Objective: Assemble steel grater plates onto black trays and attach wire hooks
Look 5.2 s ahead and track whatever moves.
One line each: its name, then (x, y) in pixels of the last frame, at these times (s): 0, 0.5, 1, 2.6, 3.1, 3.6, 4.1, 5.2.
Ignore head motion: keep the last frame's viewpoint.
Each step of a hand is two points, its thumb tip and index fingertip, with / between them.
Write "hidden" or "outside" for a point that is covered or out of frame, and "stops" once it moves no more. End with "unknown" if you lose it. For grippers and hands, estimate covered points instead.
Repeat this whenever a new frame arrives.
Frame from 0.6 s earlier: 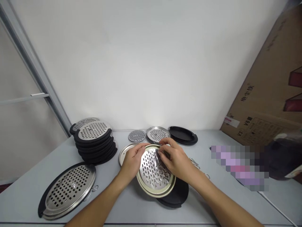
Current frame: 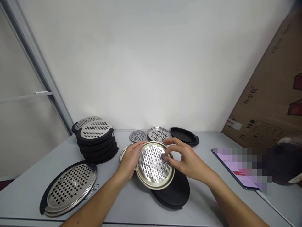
pale gold metal dish: (155, 166) (153, 164) (152, 164) (136, 157) (137, 157) (136, 158) (136, 157) (135, 155)
flat steel grater disc: (155, 164) (153, 162) (152, 162) hidden (138, 134) stops
round black tray: (173, 190) (173, 190) (173, 190) (173, 190) (173, 190) (173, 190) (171, 184) (172, 131)
left hand: (145, 145)/(148, 141) (143, 143)/(147, 141) (144, 143)/(148, 145) (123, 151)/(128, 151) (124, 149)/(128, 148) (125, 149)/(128, 148) (127, 146)/(132, 139) (145, 145)/(145, 135)
right hand: (168, 157)/(166, 157) (170, 161)/(167, 161) (168, 161)/(165, 163) unknown

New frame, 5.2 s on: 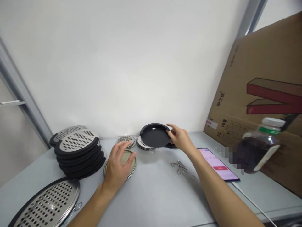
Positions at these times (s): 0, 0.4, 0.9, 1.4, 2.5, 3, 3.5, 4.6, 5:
round black tray: (155, 136) (150, 164) (140, 137) (147, 190) (140, 210) (144, 215) (143, 214) (150, 207) (150, 207)
wire hook with clip: (152, 151) (165, 177) (148, 143) (152, 152) (144, 179) (144, 183) (147, 181) (148, 165) (149, 168)
left hand: (132, 152)/(131, 142) (145, 175)/(155, 168) (136, 151)/(146, 140) (145, 155)/(151, 149) (147, 193)/(147, 183) (149, 199)/(143, 185) (151, 200)/(143, 182) (152, 173)/(150, 161) (150, 172)/(150, 165)
right hand: (169, 132)/(166, 126) (152, 153)/(153, 155) (150, 147)/(150, 145) (158, 153)/(151, 151) (152, 180)/(146, 179) (150, 191)/(138, 176) (153, 179)/(151, 186) (150, 168)/(150, 162) (150, 169)/(146, 166)

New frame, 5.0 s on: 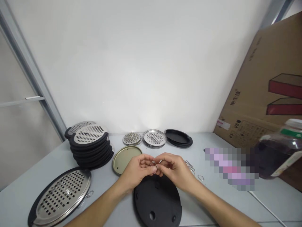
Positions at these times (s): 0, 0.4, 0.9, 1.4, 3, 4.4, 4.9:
round black tray: (157, 202) (157, 202) (157, 202) (157, 202) (170, 149) (181, 134) (181, 134)
round black tray: (45, 190) (45, 190) (45, 190) (45, 190) (45, 190) hidden (139, 151)
perforated steel lid: (62, 195) (62, 195) (62, 195) (62, 195) (62, 195) hidden (157, 160)
left hand: (158, 168)/(157, 162) (153, 165)/(153, 162) (154, 162)/(151, 162) (160, 167)/(157, 169) (150, 163)/(149, 155) unknown
right hand: (157, 165)/(154, 162) (162, 164)/(152, 159) (163, 167)/(154, 156) (161, 166)/(154, 156) (181, 142)/(178, 138) (150, 156)/(147, 147) (162, 154)/(160, 152)

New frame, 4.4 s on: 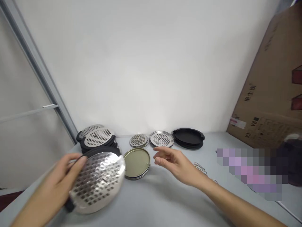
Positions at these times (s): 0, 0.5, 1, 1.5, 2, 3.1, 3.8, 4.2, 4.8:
round black tray: hidden (146, 154) (163, 197) (163, 206) stops
perforated steel lid: hidden (162, 164) (187, 144) (170, 161) (159, 162) (173, 161) (170, 143) (160, 135) (158, 139)
bright gold metal dish: hidden hidden hidden hidden (150, 163) (148, 164) (127, 140) (131, 142) (157, 193)
flat steel grater disc: hidden hidden hidden hidden hidden (148, 163) (128, 140) (131, 141) (156, 191)
right hand: (157, 159)/(153, 150) (169, 157)/(167, 155) (189, 133)/(187, 134) (172, 143)/(170, 144) (158, 184)/(155, 145) (184, 163)/(170, 136) (179, 135)/(173, 135) (167, 136)/(165, 135) (166, 157)/(166, 158)

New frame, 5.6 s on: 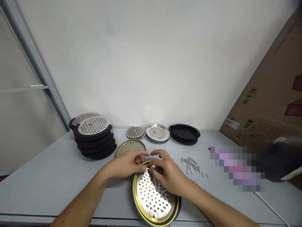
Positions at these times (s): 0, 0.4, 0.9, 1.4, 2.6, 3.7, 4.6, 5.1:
round black tray: (168, 199) (168, 199) (168, 199) (168, 199) (168, 199) (168, 199) (164, 157) (157, 142)
bright gold metal dish: (156, 194) (158, 193) (159, 193) (157, 195) (153, 195) (133, 151) stops
flat steel grater disc: (155, 193) (157, 193) (158, 194) (156, 195) (168, 179) (137, 130) stops
wire hook with clip: hidden hidden hidden hidden hidden hidden (176, 171) (172, 144)
left hand: (148, 167)/(152, 156) (145, 167)/(150, 161) (144, 171)/(148, 173) (145, 168)/(150, 170) (145, 166)/(147, 164) (121, 139)/(124, 141) (147, 142)/(148, 133) (137, 140)/(137, 129)
right hand: (153, 170)/(147, 167) (154, 170)/(147, 171) (154, 172)/(147, 173) (156, 170)/(150, 173) (169, 156)/(165, 151) (161, 145)/(160, 147) (171, 138)/(161, 149) (174, 147)/(172, 156)

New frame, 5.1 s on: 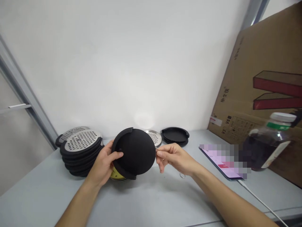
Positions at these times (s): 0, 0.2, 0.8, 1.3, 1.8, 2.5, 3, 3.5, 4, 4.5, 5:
round black tray: (134, 153) (145, 181) (135, 203) (132, 189) (143, 209) (144, 213) (147, 216) (147, 216) (146, 206) (179, 133) (180, 133)
wire hook with clip: (158, 151) (158, 153) (153, 169) (160, 168) (149, 174) (149, 181) (147, 183) (147, 182) (168, 146) (166, 152) (165, 158)
left hand: (125, 151)/(125, 139) (125, 181)/(137, 159) (141, 167)/(143, 176) (123, 154)/(138, 156) (152, 186)/(150, 176) (148, 187)/(148, 179) (148, 190)/(147, 178) (149, 191)/(145, 177) (146, 193)/(150, 176) (181, 137)/(187, 135) (168, 142)/(169, 146)
right hand: (158, 153)/(158, 162) (160, 153)/(164, 165) (152, 173)/(145, 171) (162, 164)/(170, 174) (152, 174)/(151, 177) (161, 186)/(153, 187) (161, 193)/(148, 187) (158, 191)/(143, 180) (171, 148)/(165, 144) (173, 182)/(165, 190) (164, 160)/(163, 160)

